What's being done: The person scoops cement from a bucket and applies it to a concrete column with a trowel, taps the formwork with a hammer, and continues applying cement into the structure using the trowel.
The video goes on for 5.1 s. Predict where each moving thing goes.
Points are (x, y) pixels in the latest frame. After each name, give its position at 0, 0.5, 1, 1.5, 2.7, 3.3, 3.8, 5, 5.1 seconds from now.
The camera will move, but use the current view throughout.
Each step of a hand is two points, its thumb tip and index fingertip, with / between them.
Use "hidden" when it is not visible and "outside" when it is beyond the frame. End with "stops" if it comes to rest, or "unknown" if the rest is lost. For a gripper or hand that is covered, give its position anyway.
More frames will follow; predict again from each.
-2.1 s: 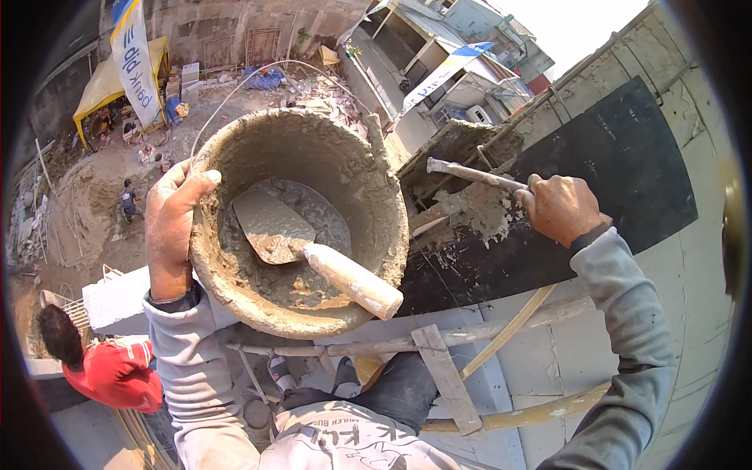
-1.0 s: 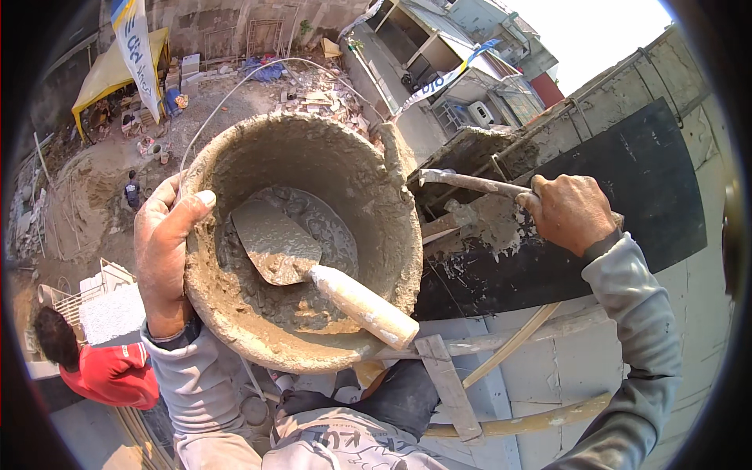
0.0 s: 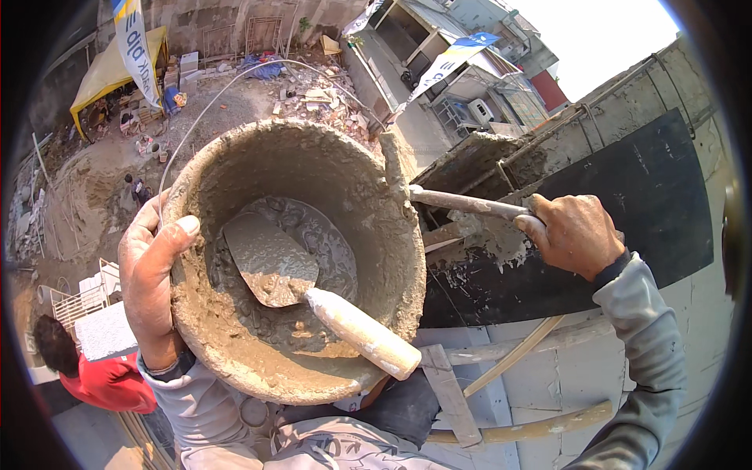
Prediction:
claw hammer: (499, 209) (514, 198) (500, 202) (497, 205) (498, 201) (505, 203) (491, 205) (486, 211) (509, 203)
right hand: (525, 219)/(547, 218) (530, 206)/(552, 206) (521, 208)/(541, 205) (517, 212)/(538, 209) (514, 207)/(537, 211) (514, 212)/(536, 213) (511, 210)/(529, 212) (505, 218)/(522, 213) (513, 215)/(531, 211)

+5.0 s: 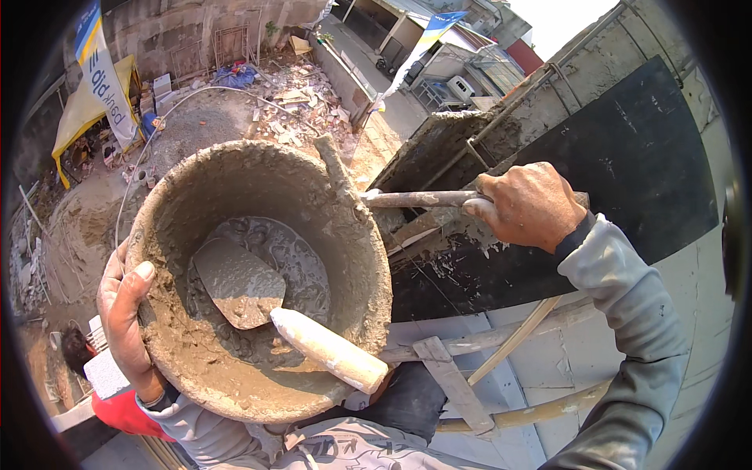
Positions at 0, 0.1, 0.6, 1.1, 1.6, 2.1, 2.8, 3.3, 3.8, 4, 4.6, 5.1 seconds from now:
cement-coated bucket with wire handle: (260, 280) (270, 275) (263, 280) (269, 277) (265, 279) (274, 275) (272, 274) (270, 273) (224, 234) (227, 219) (246, 223) (251, 246)
trowel with wooden handle: (275, 315) (284, 308) (278, 313) (283, 310) (280, 311) (287, 307) (286, 308) (280, 303) (227, 259) (216, 246) (224, 233) (254, 274)
claw hammer: (462, 199) (487, 186) (459, 201) (462, 196) (452, 195) (460, 191) (464, 184) (490, 209) hidden (602, 469) (529, 449) (529, 435)
left hand: (142, 268)/(148, 226) (150, 263)/(154, 224) (148, 263)/(152, 224) (150, 260)/(156, 221) (142, 268)/(147, 226) (151, 263)/(156, 222) (152, 258)/(158, 218) (154, 252)/(162, 216) (137, 208)/(159, 198) (178, 173)/(202, 168) (200, 178)/(226, 173) (149, 232)/(166, 204)
right hand: (482, 203)/(503, 195) (492, 198)/(513, 191) (477, 204)/(501, 199) (470, 205)/(493, 202) (464, 196)/(484, 192) (465, 193)/(491, 189) (471, 190)/(497, 184) (510, 214)/(531, 211) (650, 433)/(646, 426) (586, 457)/(578, 458) (525, 431)/(518, 426) (606, 413)/(598, 412)

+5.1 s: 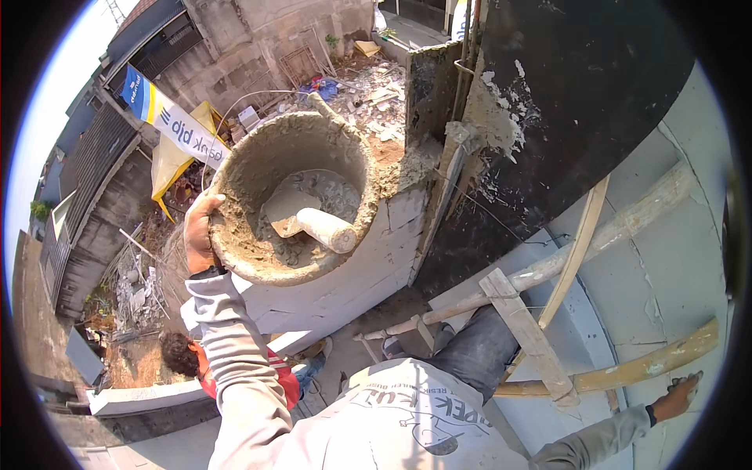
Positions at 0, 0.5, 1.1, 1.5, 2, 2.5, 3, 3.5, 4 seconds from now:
cement-coated bucket with wire handle: (294, 197) (304, 199) (304, 201) (302, 209) (299, 179) (271, 197) (273, 195) (277, 188) (262, 190)
trowel with wooden handle: (300, 219) (311, 222) (354, 154) (365, 207) (373, 193) (341, 193) (357, 197) (353, 242) (373, 215)
left hand: (216, 197)/(228, 180) (225, 194)/(233, 190) (230, 191)/(228, 191) (239, 192)/(236, 188) (232, 137)/(230, 132) (215, 166)/(215, 156) (232, 160)/(226, 153) (239, 157)/(235, 151) (210, 174)/(207, 169)
right hand: (695, 371)/(688, 371) (310, 237)/(337, 218) (380, 154)/(374, 145) (390, 211)/(389, 204) (396, 199)/(394, 192) (363, 205)/(358, 193) (386, 201)/(386, 199) (371, 254)/(365, 242) (401, 228)/(400, 214)

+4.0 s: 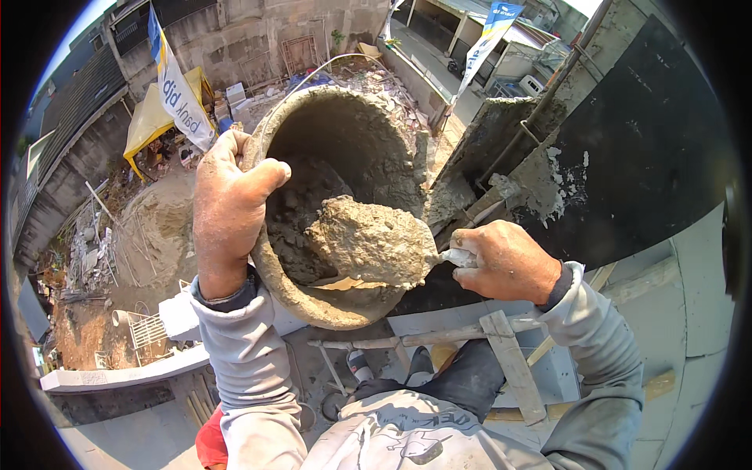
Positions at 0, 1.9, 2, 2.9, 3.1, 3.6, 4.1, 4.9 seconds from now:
cement-coated bucket with wire handle: (338, 206) (359, 212) (356, 211) (324, 208) (315, 212) (327, 207) (315, 207) (325, 210)
trowel with wooden handle: (439, 256) (393, 259) (391, 259) (452, 250) (514, 233) (530, 190) (542, 213) (381, 270)
left hand: (273, 166)/(264, 156) (308, 167)/(298, 156) (305, 166)/(295, 155) (257, 176)/(249, 162) (239, 183)/(233, 166) (247, 177)/(239, 160) (232, 182)/(226, 164) (249, 177)/(241, 162)
right hand: (468, 275)/(465, 260) (409, 266)/(410, 258) (408, 269)/(408, 260) (476, 266)/(476, 249) (528, 239)/(529, 242) (536, 195)/(542, 208) (547, 221)/(558, 213) (397, 254)/(405, 275)

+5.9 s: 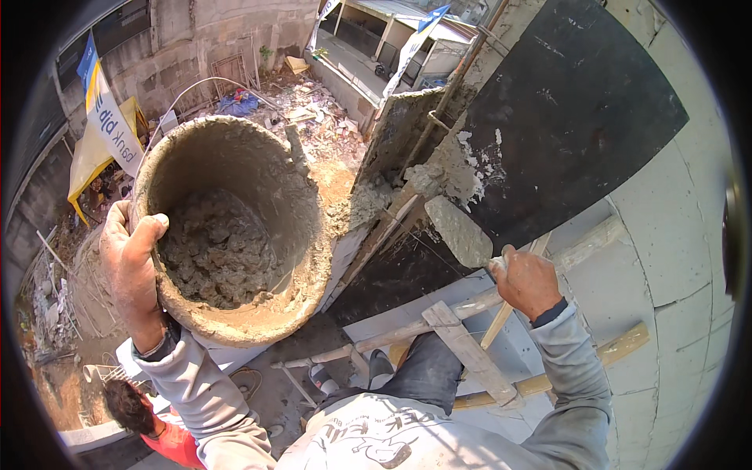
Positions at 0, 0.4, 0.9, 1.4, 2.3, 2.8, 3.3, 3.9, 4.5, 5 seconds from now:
cement-coated bucket with wire handle: (233, 229) (236, 229) (232, 231) (223, 228) (245, 236) (238, 237) (235, 232) (242, 234) (253, 244) (244, 239)
trowel with wooden handle: (492, 262) (484, 248) (465, 181) (425, 186) (316, 276) (359, 259) (456, 179) (349, 200) (313, 285) (349, 272)
left hand: (152, 217)/(148, 199) (160, 211)/(155, 195) (156, 211)/(151, 197) (148, 208)/(145, 190) (190, 212)/(182, 200) (178, 224)/(170, 212) (165, 223)/(158, 203) (184, 212)/(175, 200) (201, 222)/(193, 210) (182, 225)/(172, 215)
right hand: (490, 263)/(508, 260) (482, 248)/(496, 246) (463, 182)/(480, 194) (423, 204)/(427, 214) (343, 282)/(331, 268) (391, 272)/(387, 251) (467, 186)/(470, 196) (374, 217)/(368, 197) (333, 294)/(329, 282) (371, 286)/(373, 264)

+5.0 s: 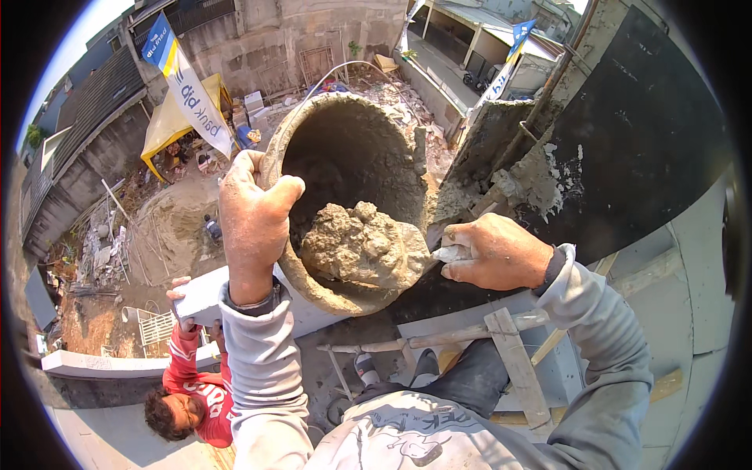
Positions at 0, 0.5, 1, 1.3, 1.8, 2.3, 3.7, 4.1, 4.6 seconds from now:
trowel with wooden handle: (434, 255) (532, 193) (521, 188) (411, 157) (395, 236) (409, 237) (437, 197) (383, 179) (383, 259)
left hand: (289, 178)/(278, 168) (270, 173)/(264, 157) (284, 167)/(275, 155) (298, 169)/(287, 156) (302, 175)/(292, 162) (291, 164)/(280, 156) (284, 165)/(276, 153) (293, 174)/(289, 160) (307, 176)/(299, 165)
right hand: (452, 270)/(456, 252) (545, 200)/(540, 210) (525, 199)/(526, 197) (423, 177)/(420, 161) (411, 254)/(407, 242) (427, 250)/(427, 239) (461, 223)/(455, 200) (403, 197)/(401, 189) (405, 272)/(403, 265)

